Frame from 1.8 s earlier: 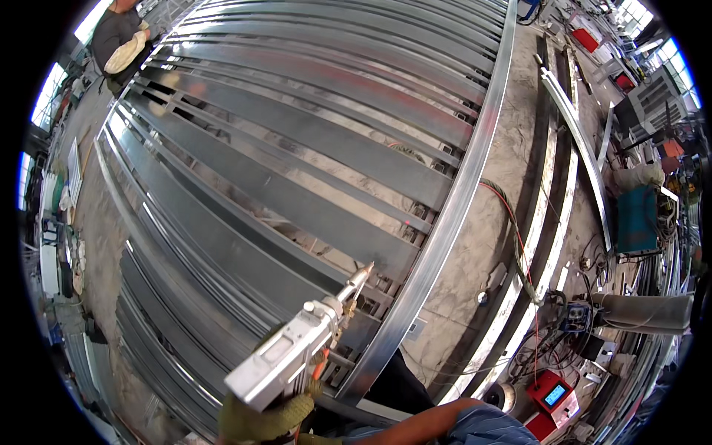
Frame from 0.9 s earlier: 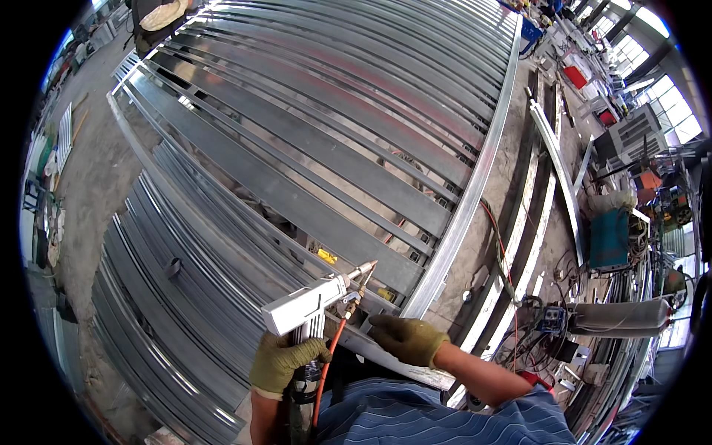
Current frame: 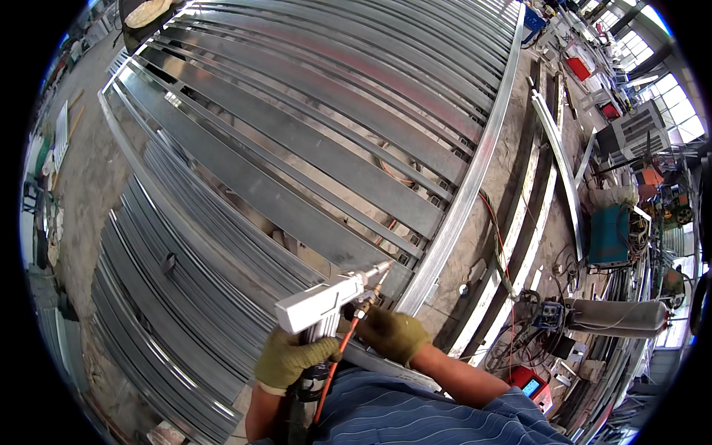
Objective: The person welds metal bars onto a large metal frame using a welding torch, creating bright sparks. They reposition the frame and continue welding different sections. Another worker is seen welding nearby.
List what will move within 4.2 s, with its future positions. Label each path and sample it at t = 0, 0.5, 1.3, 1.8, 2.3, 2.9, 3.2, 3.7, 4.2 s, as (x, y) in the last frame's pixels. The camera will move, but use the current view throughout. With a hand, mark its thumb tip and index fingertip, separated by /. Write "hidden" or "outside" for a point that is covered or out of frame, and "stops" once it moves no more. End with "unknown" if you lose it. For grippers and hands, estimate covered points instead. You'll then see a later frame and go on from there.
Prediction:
silver handheld welding torch: (323, 303) (345, 305) (343, 327) (345, 314) (346, 312) (346, 312) (348, 311) (348, 313) (348, 317)
left hand: (337, 344)/(331, 310) (357, 342)/(351, 310) (357, 347)/(349, 317) (355, 335)/(350, 312) (356, 336)/(353, 314) (356, 335)/(354, 315) (361, 337)/(353, 312) (361, 339)/(355, 312) (357, 340)/(357, 318)
right hand: (359, 325)/(363, 319) (354, 358)/(345, 333) (296, 400)/(283, 394) (297, 385)/(280, 378) (295, 382)/(280, 372) (297, 385)/(281, 373) (298, 382)/(281, 372) (298, 383)/(280, 372) (298, 388)/(279, 379)

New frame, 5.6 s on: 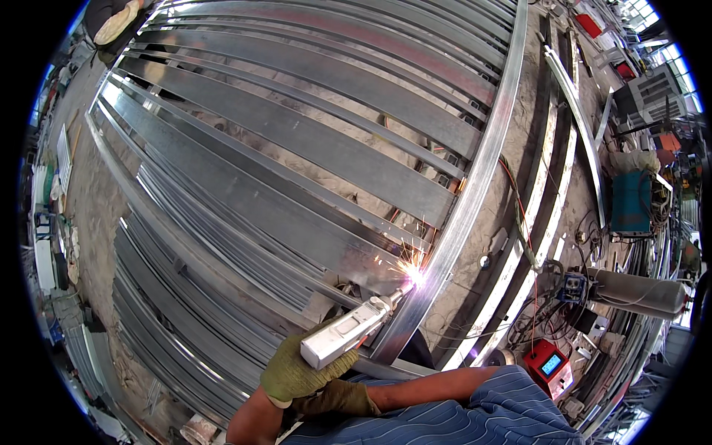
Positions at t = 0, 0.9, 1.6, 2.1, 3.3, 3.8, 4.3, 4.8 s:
silver handheld welding torch: (346, 333) (345, 338) (345, 340) (344, 342) (343, 349) (343, 350) stops
left hand: (356, 362)/(350, 329) (356, 368)/(347, 327) (356, 371)/(348, 331) (353, 371)/(347, 339) (353, 380)/(343, 346) (351, 381)/(342, 350) stops
right hand: (298, 406)/(284, 399) (302, 411)/(289, 405) (305, 418)/(288, 410) (304, 420)/(290, 415) (305, 425)/(292, 420) (307, 430)/(292, 425) (299, 425)/(286, 418) (302, 430)/(283, 423)

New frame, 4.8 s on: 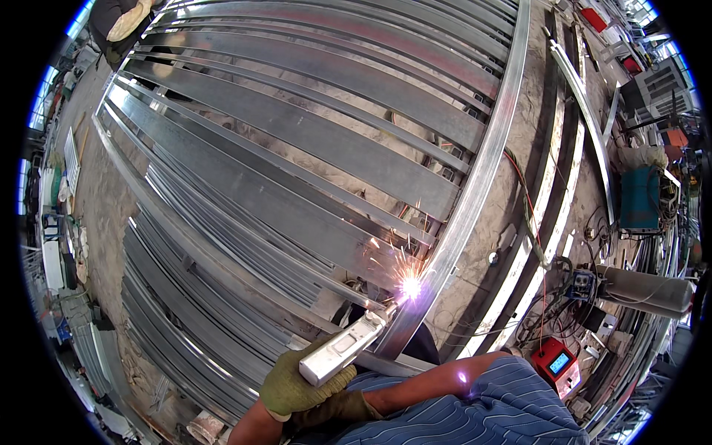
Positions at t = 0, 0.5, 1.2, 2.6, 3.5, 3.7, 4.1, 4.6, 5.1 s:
silver handheld welding torch: (344, 347) (342, 350) (342, 352) (338, 353) (293, 381) (297, 371) (303, 360) (320, 347) (322, 346)
left hand: (352, 376)/(345, 348) (352, 379)/(342, 348) (352, 382)/(343, 347) (349, 383)/(344, 351) (309, 413)/(300, 372) (314, 402)/(305, 370) (310, 391)/(315, 376) (324, 379)/(330, 362) (324, 378)/(330, 362)
right hand: (304, 424)/(286, 416) (303, 426)/(285, 416) (303, 424)/(287, 420) (298, 427)/(289, 422) (297, 438)/(290, 435) (300, 440)/(294, 437) (269, 432)/(264, 432) (275, 414)/(267, 412) (276, 412)/(267, 408)

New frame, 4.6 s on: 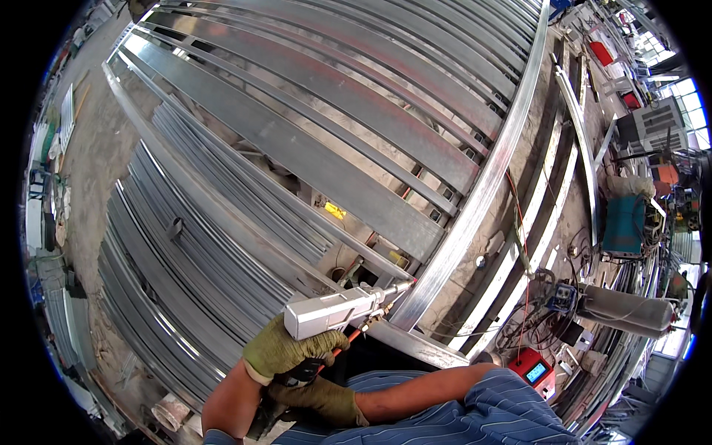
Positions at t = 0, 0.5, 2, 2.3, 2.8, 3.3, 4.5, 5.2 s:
silver handheld welding torch: (335, 311) (336, 310) (338, 314) (337, 315) (337, 320) (332, 343) (342, 326) (342, 325)
left hand: (342, 344)/(345, 328) (342, 344)/(344, 329) (342, 347)/(344, 320) (344, 347)/(345, 326) (343, 351)/(343, 328) (345, 372)/(343, 335) (351, 361)/(345, 329) (351, 362)/(345, 332)
right hand: (274, 390)/(262, 389) (275, 389)/(262, 384) (274, 390)/(259, 385) (274, 391)/(260, 386) (276, 398)/(262, 393) (282, 418)/(268, 407) (286, 404)/(269, 399) (285, 404)/(269, 400)

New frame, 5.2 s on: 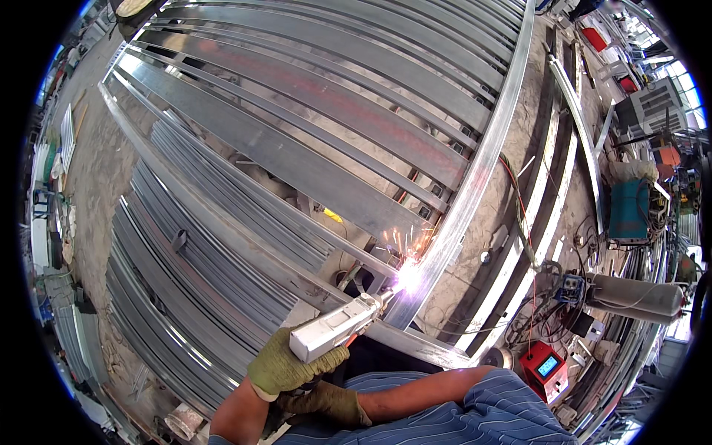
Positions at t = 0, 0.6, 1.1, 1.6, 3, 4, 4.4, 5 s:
silver handheld welding torch: (336, 326) (334, 330) (319, 360) (465, 339) (502, 334) (502, 331) (497, 327) (381, 281)
left hand: (344, 362)/(340, 332) (342, 363)/(339, 336) (337, 393)/(323, 343) (311, 353)/(276, 289) (237, 203)/(207, 200) (228, 205)/(197, 202) (226, 207)/(198, 205) (392, 326)/(386, 270)
right hand: (283, 404)/(269, 401) (284, 406)/(268, 403) (292, 436)/(276, 425) (365, 388)/(351, 367) (439, 342)/(418, 327) (438, 357)/(413, 346) (423, 364)/(402, 350) (338, 365)/(317, 345)

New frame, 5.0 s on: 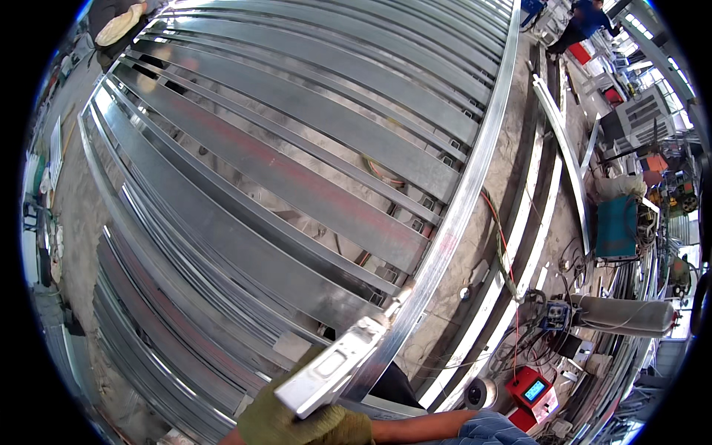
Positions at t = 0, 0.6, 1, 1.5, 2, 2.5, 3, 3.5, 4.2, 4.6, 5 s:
silver handheld welding torch: (333, 365) (337, 335) (340, 331) (340, 327) (338, 327) (338, 330) (341, 345) (345, 333) (355, 331) (359, 307) (375, 312)
left hand: (337, 414)/(330, 368) (351, 363)/(341, 324) (353, 357)/(347, 321) (348, 359)/(354, 324) (348, 357)/(346, 321) (347, 361)/(348, 331) (352, 371)/(349, 331) (352, 364)/(353, 330) (371, 365)/(359, 336) (363, 343)/(351, 325) (377, 348)/(355, 329)
right hand: (299, 431)/(281, 411) (286, 422)/(277, 387) (288, 421)/(277, 395) (288, 420)/(277, 397) (289, 419)/(277, 397) (289, 419)/(275, 398) (293, 421)/(278, 401) (288, 418)/(272, 400) (296, 413)/(277, 400) (294, 394)/(276, 391) (298, 390)/(274, 384)

